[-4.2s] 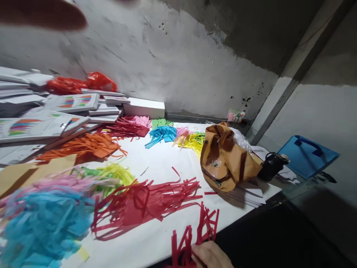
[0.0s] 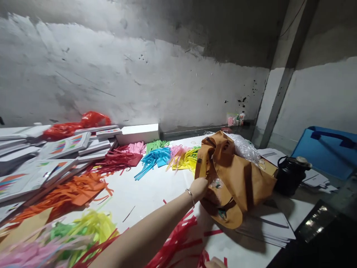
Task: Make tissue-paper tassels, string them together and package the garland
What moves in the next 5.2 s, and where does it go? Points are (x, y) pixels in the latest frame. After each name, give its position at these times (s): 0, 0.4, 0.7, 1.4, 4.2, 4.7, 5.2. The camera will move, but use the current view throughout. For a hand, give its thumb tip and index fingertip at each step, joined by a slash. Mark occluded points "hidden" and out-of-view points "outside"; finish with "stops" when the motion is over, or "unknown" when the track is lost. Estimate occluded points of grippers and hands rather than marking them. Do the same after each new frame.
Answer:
red tissue-paper tassel: (170, 242) (170, 242) (170, 242) (170, 242) (170, 242) (170, 242) (133, 265)
left hand: (216, 185)/(214, 181) (206, 191)/(204, 196) outside outside unknown

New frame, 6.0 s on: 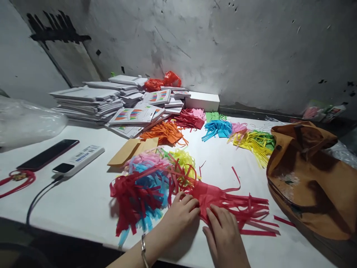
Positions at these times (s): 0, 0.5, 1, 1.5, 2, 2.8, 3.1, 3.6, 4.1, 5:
red tissue-paper tassel: (208, 199) (212, 223) (212, 221) (210, 220) (210, 215) (205, 220) (201, 218) (203, 230) (208, 229) (210, 231)
left hand: (198, 217)/(201, 215) (177, 218)/(190, 209) (191, 231)/(206, 224) (193, 217)/(195, 224) (196, 210)/(195, 214) (191, 214)/(191, 221) (191, 213)/(191, 217) (200, 229)/(197, 236) (194, 222)/(195, 228) (198, 224)/(199, 233)
right hand: (208, 225)/(206, 211) (229, 250)/(215, 241) (226, 253)/(212, 242) (225, 224)/(221, 223) (217, 229)/(211, 223) (219, 215)/(220, 227) (215, 219)/(207, 217) (216, 236)/(207, 236) (221, 224)/(218, 227) (224, 230)/(219, 235)

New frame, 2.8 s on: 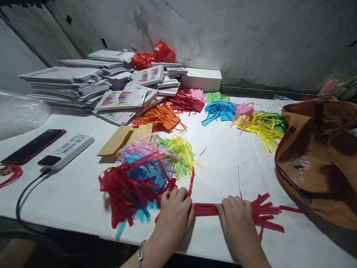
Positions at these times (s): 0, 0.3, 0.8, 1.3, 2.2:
red tissue-paper tassel: (206, 209) (201, 209) (204, 221) (209, 220) (211, 222)
left hand: (191, 203)/(191, 209) (191, 202)/(191, 206) (200, 219)/(198, 226) (194, 211)/(196, 217) (199, 214)/(200, 223)
right hand: (221, 203)/(222, 215) (216, 210)/(208, 207) (218, 227)/(208, 226) (223, 214)/(220, 215) (226, 220)/(221, 223)

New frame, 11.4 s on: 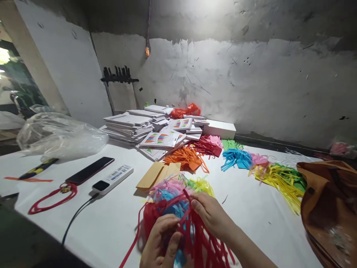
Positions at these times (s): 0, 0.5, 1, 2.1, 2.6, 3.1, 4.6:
red tissue-paper tassel: (198, 227) (188, 217) (179, 208) stops
orange fringed tissue sheet: (186, 157) (186, 157) (190, 160) (190, 163) (190, 165) (194, 164) (235, 162)
right hand: (197, 197)/(194, 203) (184, 169)/(187, 166) unknown

